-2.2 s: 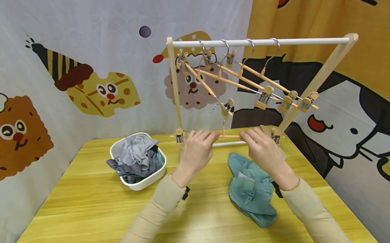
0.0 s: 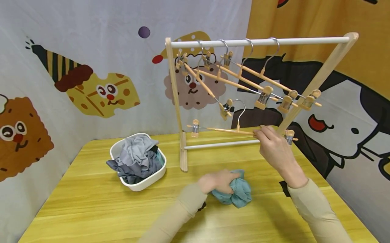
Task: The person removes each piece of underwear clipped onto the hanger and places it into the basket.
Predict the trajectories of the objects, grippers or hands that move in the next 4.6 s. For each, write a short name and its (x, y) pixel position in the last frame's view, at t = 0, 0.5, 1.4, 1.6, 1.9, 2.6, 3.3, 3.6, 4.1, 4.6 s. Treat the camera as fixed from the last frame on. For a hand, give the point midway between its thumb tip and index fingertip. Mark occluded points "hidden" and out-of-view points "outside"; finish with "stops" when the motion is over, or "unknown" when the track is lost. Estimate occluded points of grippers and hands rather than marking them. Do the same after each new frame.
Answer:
teal underwear: (236, 190) (189, 166) (140, 142) (141, 141) (136, 145) (134, 148) stops
wooden clip hanger: (239, 131) (242, 131) (244, 131) (245, 130) (248, 129) (258, 122) (290, 106) (302, 95) (308, 73) (299, 71)
left hand: (238, 186) (189, 164) (135, 143) (138, 141) (150, 136) (182, 119) stops
right hand: (259, 134) (261, 134) (263, 135) (266, 135) (269, 134) (279, 127) (313, 110) (328, 101) (333, 77) (322, 76)

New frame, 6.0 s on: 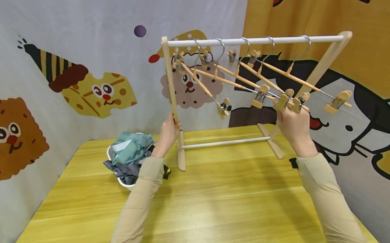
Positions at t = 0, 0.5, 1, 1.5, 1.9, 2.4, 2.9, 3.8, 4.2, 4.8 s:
teal underwear: (131, 147) (131, 147) (126, 146) (133, 144) (130, 143) (131, 145) (140, 145) (140, 148) (139, 146) (137, 147)
left hand: (179, 118) (177, 119) (158, 141) (151, 146) (150, 149) (152, 159) (143, 142) (139, 151) (136, 146) (134, 157)
right hand: (280, 103) (222, 137) (186, 156) (165, 164) (162, 167) stops

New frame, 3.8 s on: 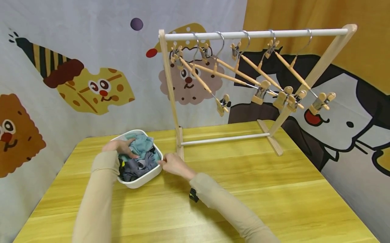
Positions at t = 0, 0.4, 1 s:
left hand: (137, 148) (134, 143) (132, 155)

